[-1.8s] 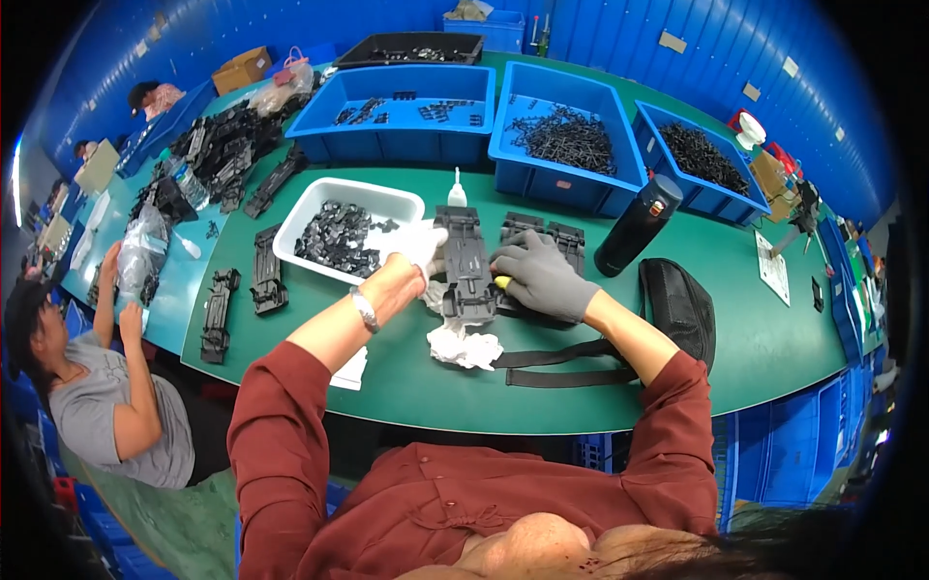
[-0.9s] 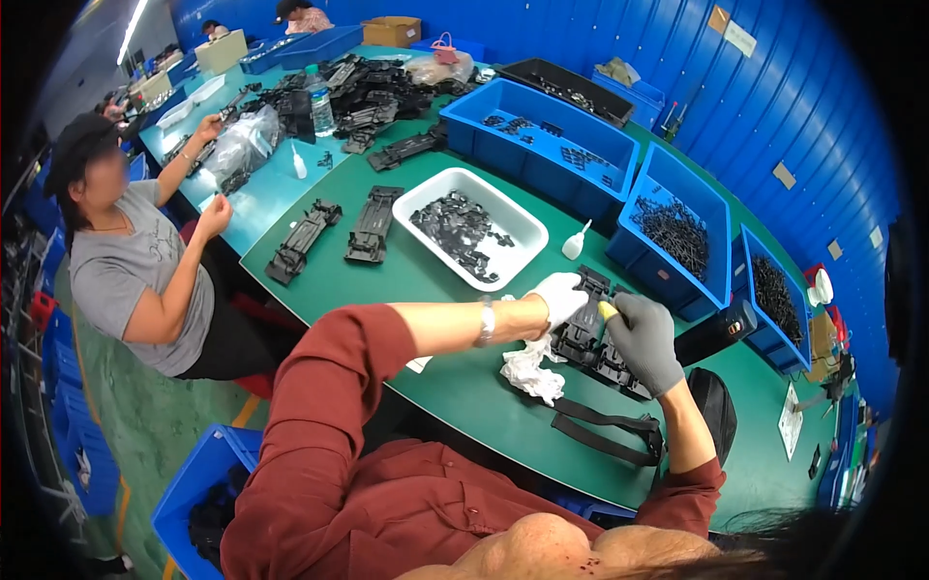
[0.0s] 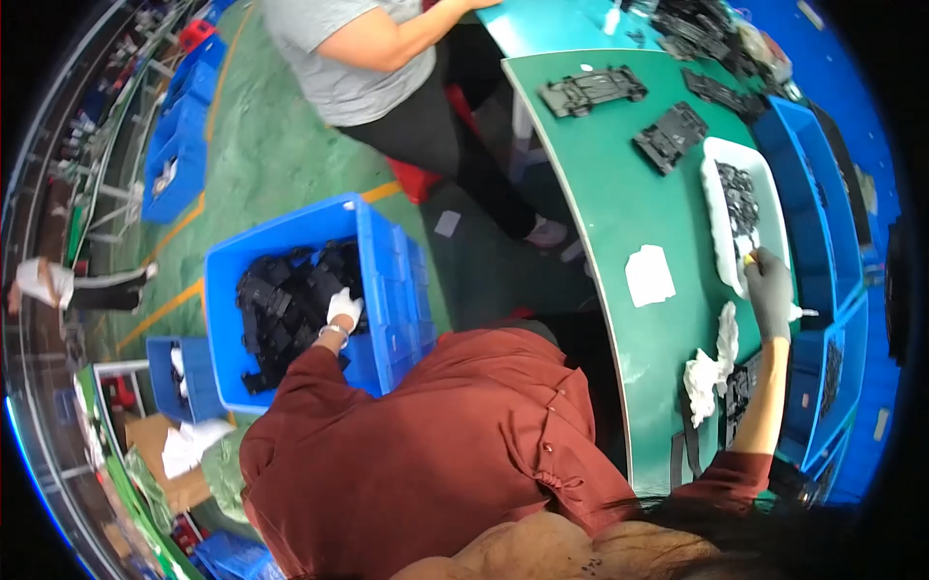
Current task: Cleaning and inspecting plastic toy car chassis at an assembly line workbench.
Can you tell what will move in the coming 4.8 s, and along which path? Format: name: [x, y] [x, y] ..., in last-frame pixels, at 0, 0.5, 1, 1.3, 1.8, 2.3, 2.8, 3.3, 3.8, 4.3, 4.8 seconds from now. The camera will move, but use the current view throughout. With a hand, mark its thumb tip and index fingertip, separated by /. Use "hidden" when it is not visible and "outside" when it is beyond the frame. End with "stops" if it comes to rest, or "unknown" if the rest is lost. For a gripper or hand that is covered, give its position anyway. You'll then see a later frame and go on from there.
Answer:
black toy car chassis: hidden hidden hidden hidden hidden [374, 353] [442, 337] [447, 332] [458, 324] [469, 301] [484, 306]
left hand: [355, 297]/[345, 288] [410, 261]/[403, 260] [338, 310]/[333, 311] [309, 312]/[304, 310] [309, 309]/[299, 311] [415, 321]/[392, 304] [484, 319]/[491, 305] [480, 312]/[500, 308] [488, 300]/[512, 286] [497, 270]/[517, 255] [507, 257]/[529, 259]
right hand: [751, 259]/[750, 253] [748, 243]/[745, 237] [730, 247]/[729, 247] [729, 246]/[728, 244] [726, 248]/[730, 247] [731, 245]/[727, 240] [740, 245]/[736, 236] [744, 244]/[740, 234] [759, 254]/[756, 236] [715, 331]/[716, 327] [681, 358]/[686, 347]

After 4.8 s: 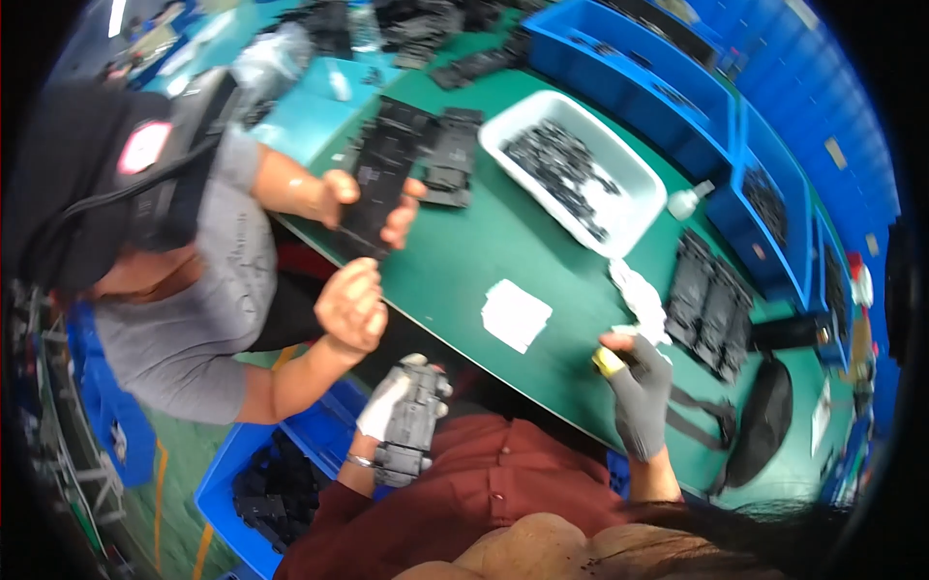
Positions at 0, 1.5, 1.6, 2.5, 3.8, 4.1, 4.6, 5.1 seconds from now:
black toy car chassis: [411, 425] [440, 402] [444, 402] [430, 401] [410, 411] [429, 422] [439, 421] [443, 420]
left hand: [398, 376]/[420, 358] [404, 357]/[395, 353] [403, 360]/[395, 354] [407, 400]/[418, 379] [346, 413]/[405, 348] [361, 410]/[449, 363] [378, 404]/[475, 371] [380, 386]/[467, 375]
right hand: [603, 358]/[601, 344] [478, 439]/[473, 432] [480, 435]/[474, 428] [496, 431]/[491, 428] [497, 450]/[491, 446] [527, 401]/[518, 394] [512, 380]/[504, 376] [514, 388]/[498, 384]

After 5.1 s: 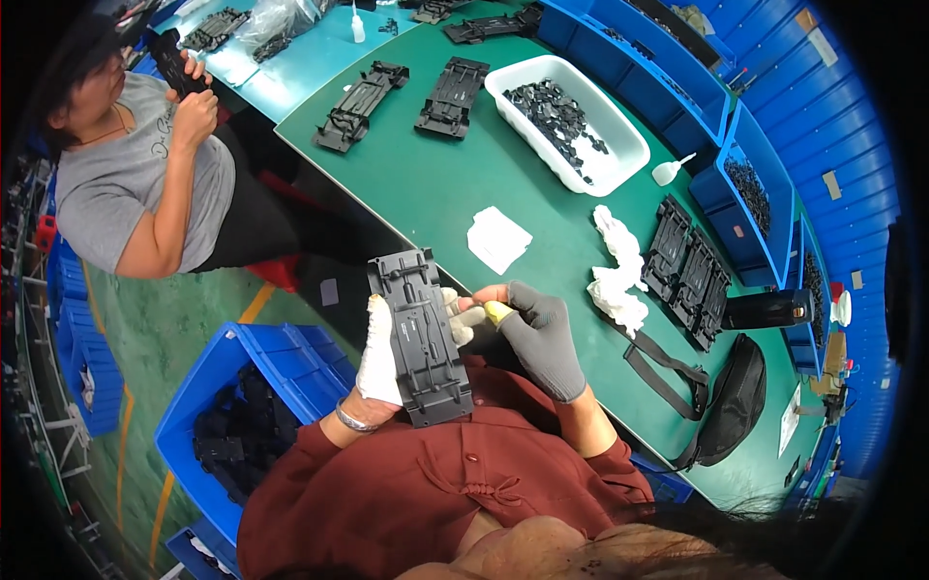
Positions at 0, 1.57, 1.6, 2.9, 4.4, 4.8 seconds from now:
black toy car chassis: [421, 338] [432, 335] [431, 334] [420, 315] [435, 329] [434, 327]
small black plastic part: [478, 303] [488, 307] [488, 307] [509, 296] [506, 285] [522, 271]
left hand: [363, 291]/[450, 296] [367, 289]/[467, 291] [369, 290]/[470, 295] [360, 266]/[446, 265] [378, 267]/[465, 283] [381, 265]/[466, 283]
right hand: [497, 308]/[482, 304] [509, 315]/[509, 304] [510, 315]/[509, 304] [524, 309]/[529, 294] [524, 300]/[526, 290] [544, 293]/[542, 279]

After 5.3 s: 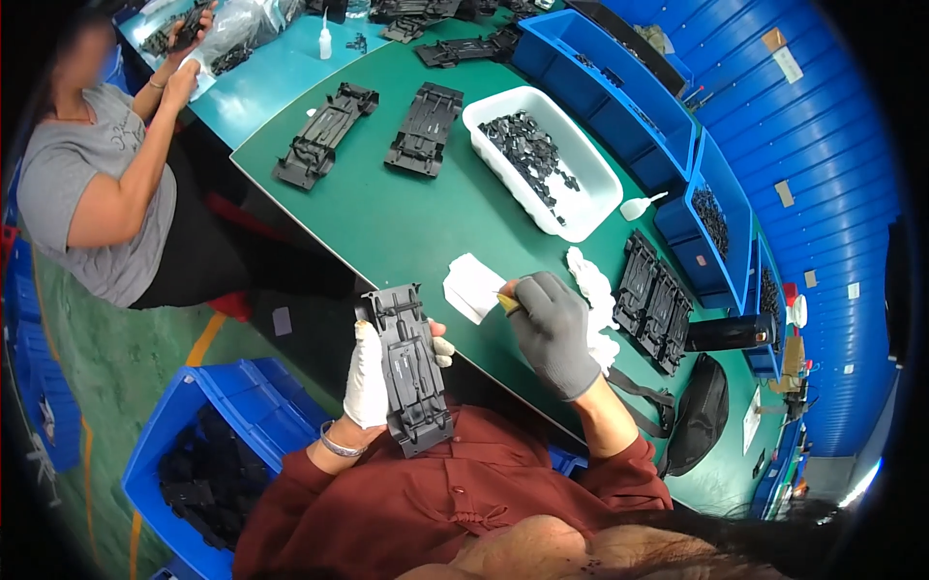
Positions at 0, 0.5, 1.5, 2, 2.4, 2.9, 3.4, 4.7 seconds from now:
black toy car chassis: [408, 370] [394, 367] [391, 367] stops
small black plastic part: [498, 293] [488, 292] [477, 286] [480, 288] [481, 289] [477, 287] [478, 285] [511, 288]
left hand: [352, 320]/[431, 321] [348, 326]/[420, 324] [341, 328]/[415, 322] [344, 330]/[413, 325] [338, 330]/[414, 325] [339, 329]/[414, 326] [339, 330]/[413, 325] [342, 331]/[406, 323]
right hand: [520, 307]/[514, 296] [508, 303]/[508, 296] [496, 300]/[493, 292] [488, 309]/[487, 298] [502, 299]/[500, 291] [502, 294]/[497, 287] [502, 292]/[499, 284] [526, 287]/[529, 283]

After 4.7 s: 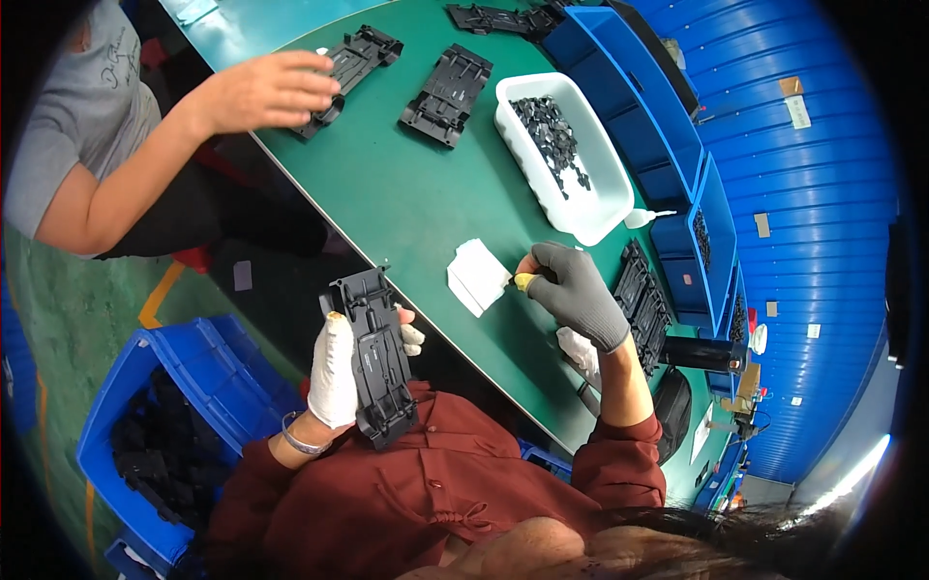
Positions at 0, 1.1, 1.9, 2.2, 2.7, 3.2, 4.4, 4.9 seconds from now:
black toy car chassis: [373, 358] [375, 359] [413, 375] [422, 379] [431, 374] [434, 378] stops
small black plastic part: [511, 280] [501, 283] [484, 320] [474, 335] [476, 344] [478, 357] [481, 336] [475, 337]
left hand: [328, 312]/[396, 306] [327, 312]/[397, 307] [357, 299]/[444, 320] [369, 307]/[457, 332] [386, 337]/[452, 323] [391, 362]/[453, 326] [394, 296]/[471, 329] [397, 301]/[470, 323]
right hand: [528, 282]/[530, 277] [515, 292]/[519, 289] [501, 335]/[505, 327] [490, 347]/[495, 340] [491, 364]/[498, 347] [491, 376]/[499, 362] [497, 339]/[493, 343] [494, 347]/[494, 341]

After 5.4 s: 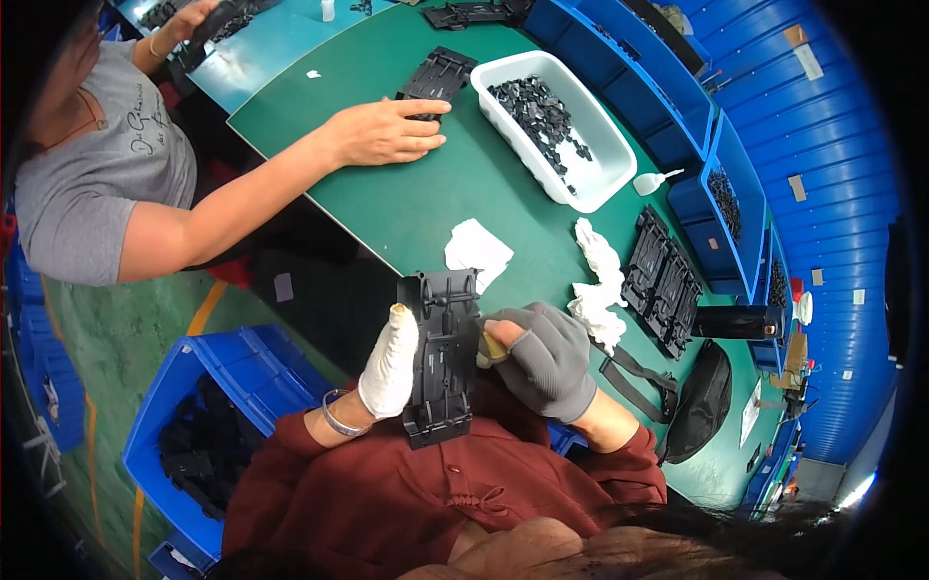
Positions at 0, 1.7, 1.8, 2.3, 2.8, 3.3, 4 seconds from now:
left hand: [391, 304]/[464, 303] [389, 337]/[455, 310] [389, 338]/[454, 310] [398, 342]/[451, 311] [402, 334]/[457, 315] [401, 339]/[454, 319] [409, 346]/[459, 321]

